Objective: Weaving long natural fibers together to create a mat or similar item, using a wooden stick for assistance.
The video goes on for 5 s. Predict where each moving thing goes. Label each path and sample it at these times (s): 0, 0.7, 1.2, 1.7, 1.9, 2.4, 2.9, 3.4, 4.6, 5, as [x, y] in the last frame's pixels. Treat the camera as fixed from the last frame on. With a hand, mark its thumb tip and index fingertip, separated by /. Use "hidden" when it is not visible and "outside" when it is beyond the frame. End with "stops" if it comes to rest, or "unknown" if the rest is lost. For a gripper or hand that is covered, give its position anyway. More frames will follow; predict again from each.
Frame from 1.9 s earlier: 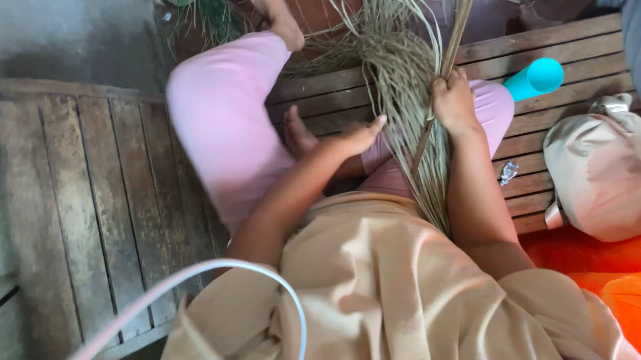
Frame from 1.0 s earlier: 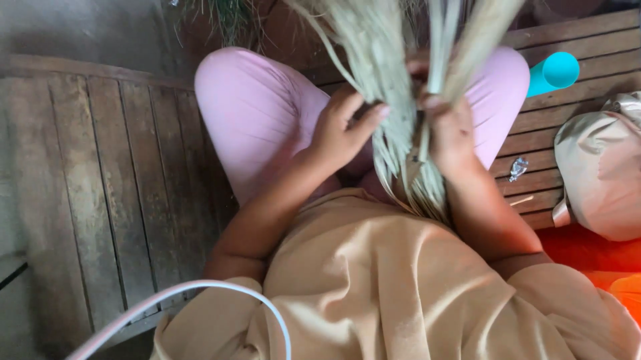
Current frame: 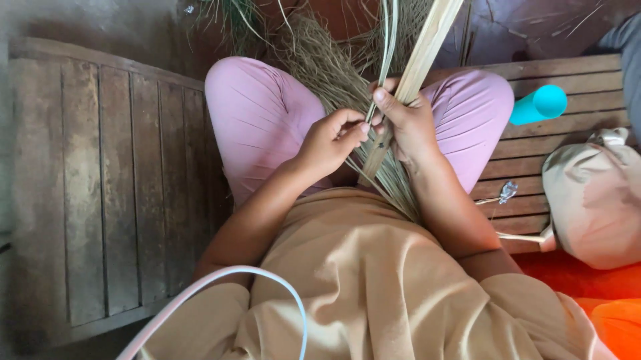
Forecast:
flat wooden stick: [416, 72] [423, 70] [404, 58] [415, 63] [398, 71] [376, 73] [367, 52] [366, 54] [366, 49] [388, 52]
pale split leaf strip: [385, 60] [388, 94] [385, 79] [394, 74] [376, 85] [315, 78] [301, 42] [310, 59] outside [277, 33]
left hand: [368, 128]/[366, 120] [350, 116]/[355, 120] [357, 119]/[354, 115] [369, 128]/[369, 126] [365, 125]/[366, 124] [357, 115]/[344, 96] [354, 52]/[358, 82] [326, 50]/[344, 50] [329, 8]/[344, 39] [286, 29]/[300, 48]
right hand: [376, 89]/[374, 90] [372, 105]/[372, 87] [363, 109]/[366, 107] [383, 96]/[380, 109] [380, 93]/[374, 111] [386, 84]/[354, 98] [357, 60]/[354, 61] [364, 62]/[349, 99] [359, 79]/[360, 97] [369, 80]/[371, 92]

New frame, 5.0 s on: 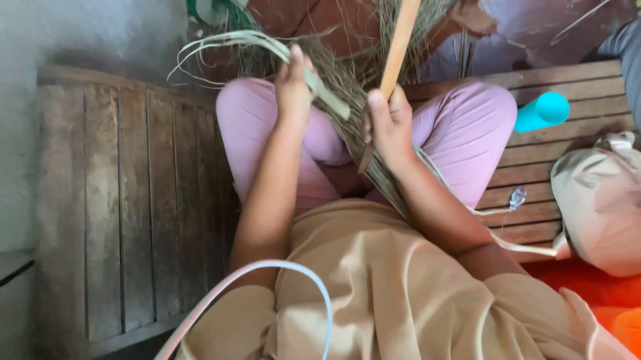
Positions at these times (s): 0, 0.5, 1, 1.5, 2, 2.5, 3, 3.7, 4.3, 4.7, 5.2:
flat wooden stick: [393, 66] [397, 75] [384, 77] [382, 80] [379, 75] [358, 74] [376, 77] [425, 76] [413, 73] [400, 75] [404, 73]
pale split leaf strip: [285, 52] [327, 83] [335, 84] [311, 66] [317, 59] [325, 51] [293, 65] [390, 75] [373, 88] [351, 71] [341, 60]
left hand: [294, 48]/[307, 65] [356, 104]/[354, 91] [349, 114]/[344, 114] [326, 62]/[332, 69] [335, 58]/[347, 55] [345, 64]/[353, 71] [303, 66]/[315, 79] [353, 117]/[361, 116] [349, 123]/[349, 124] [344, 105]/[339, 90] [321, 112]/[338, 95]
right hand: [375, 93]/[377, 104] [364, 94]/[378, 101] [352, 107]/[372, 106] [352, 103]/[367, 106] [361, 100]/[364, 96] [352, 100]/[350, 103] [353, 89]/[365, 94] [380, 81]/[413, 81] [378, 77]/[401, 74] [359, 93]/[384, 83] [371, 81]/[385, 73]

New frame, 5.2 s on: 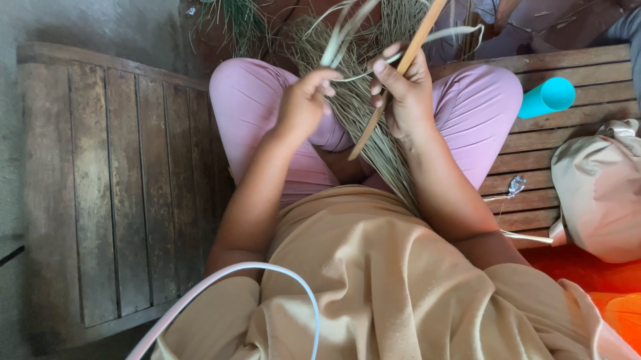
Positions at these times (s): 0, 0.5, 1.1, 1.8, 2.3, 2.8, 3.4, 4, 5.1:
flat wooden stick: [410, 55] [351, 59] [363, 49] [331, 51] [417, 42] [338, 58] [423, 57] [346, 52] [387, 67]
pale split leaf strip: [343, 40] [296, 14] [365, 51] [345, 56] [312, 55] [356, 66] [335, 60] [362, 58] [315, 73]
left hand: [320, 96]/[339, 78] [295, 35]/[297, 22] [357, 114]/[325, 47] [319, 47]/[337, 49] [251, 49]/[264, 38] [319, 55]/[332, 70] [260, 44]/[276, 37] [324, 51]/[339, 51] [344, 106]/[349, 92]
right hand: [374, 63]/[389, 54] [350, 76]/[348, 69] [358, 51]/[352, 79] [338, 67]/[346, 96] [431, 20]/[409, 61] [327, 69]/[332, 76] [425, 64]/[403, 100] [339, 60]/[331, 76] [395, 82]/[391, 115]

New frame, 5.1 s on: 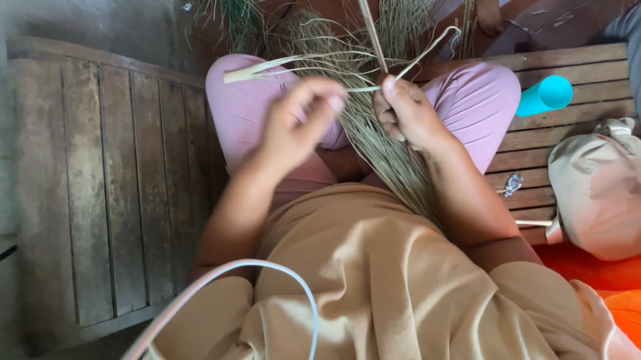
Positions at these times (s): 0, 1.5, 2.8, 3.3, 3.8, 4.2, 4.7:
flat wooden stick: [382, 62] [342, 48] [392, 31] [379, 41] [350, 56] [384, 25] [337, 58]
pale split leaf strip: [311, 68] [393, 66] [355, 59] [361, 68] [387, 76] [372, 89] [384, 72]
left hand: [339, 101]/[344, 87] [331, 84]/[331, 85] [321, 86]/[314, 93] [334, 92]/[327, 97] [350, 108]/[340, 109] [342, 145]/[333, 144] [335, 104]/[332, 104]
right hand: [390, 77]/[386, 110] [332, 55]/[349, 49] [385, 34]/[389, 13] [374, 59]/[369, 37] [345, 70]/[350, 75] [374, 29]/[383, 32] [332, 74]/[341, 81]

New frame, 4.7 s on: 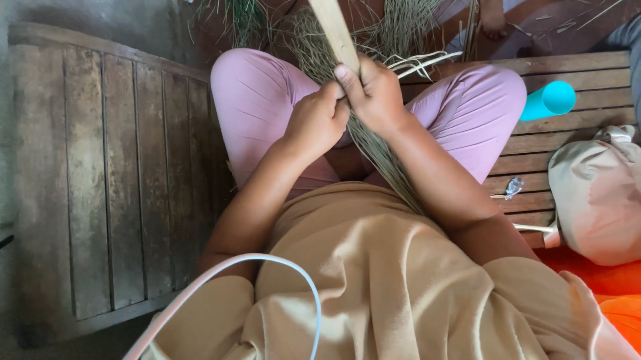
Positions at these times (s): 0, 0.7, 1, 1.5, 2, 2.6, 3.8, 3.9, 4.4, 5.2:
flat wooden stick: [346, 54] [361, 28] [398, 12] [423, 21] [338, 56] [387, 18] [334, 52] [338, 49] [399, 11] [420, 30]
pale split leaf strip: [393, 70] [361, 82] [374, 81] [372, 86] [380, 88] [367, 94] [364, 74] [359, 79] [359, 88] [248, 56]
left hand: [341, 101]/[338, 101] [339, 122]/[332, 123] [329, 143]/[325, 148] [317, 125]/[315, 133] [346, 114]/[340, 117] [323, 142]/[321, 149] [331, 111]/[333, 115] [328, 122]/[329, 124] [294, 151]/[294, 160] [233, 33]/[252, 34]
right hand: [341, 70]/[349, 77] [352, 38]/[369, 43] [386, 17]/[403, 7] outside/[404, 11] [333, 71]/[354, 74] [379, 25]/[397, 24] [326, 68]/[346, 61] [331, 65]/[350, 62] [387, 9]/[410, 20] [405, 31]/[399, 37]

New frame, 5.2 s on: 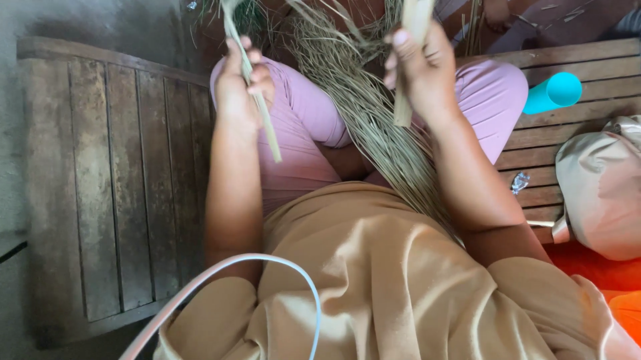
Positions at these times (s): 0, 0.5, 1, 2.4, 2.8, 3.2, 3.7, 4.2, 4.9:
flat wooden stick: [414, 30] [391, 29] [422, 14] [349, 54] [368, 32] [330, 51] [306, 83] [379, 87] [392, 51]
pale split leaf strip: [245, 62] [354, 78] [322, 81] [342, 85] [336, 51] [336, 61] [340, 85] [326, 94] [313, 49]
left hand: [230, 40]/[248, 40] [344, 114]/[354, 121] [314, 83]/[319, 92] [330, 61]/[350, 75] [316, 77]/[289, 41] [305, 43]/[320, 39] [302, 50]/[316, 53] [265, 55]/[280, 57] [267, 51]/[273, 38]
right hand: [398, 32]/[394, 37] [366, 10]/[361, 16] [398, 10]/[400, 12] [344, 73]/[352, 83] [368, 34]/[366, 55] [338, 64]/[328, 74] [336, 112]/[353, 134] [399, 124]/[388, 149] [396, 91]/[382, 88]

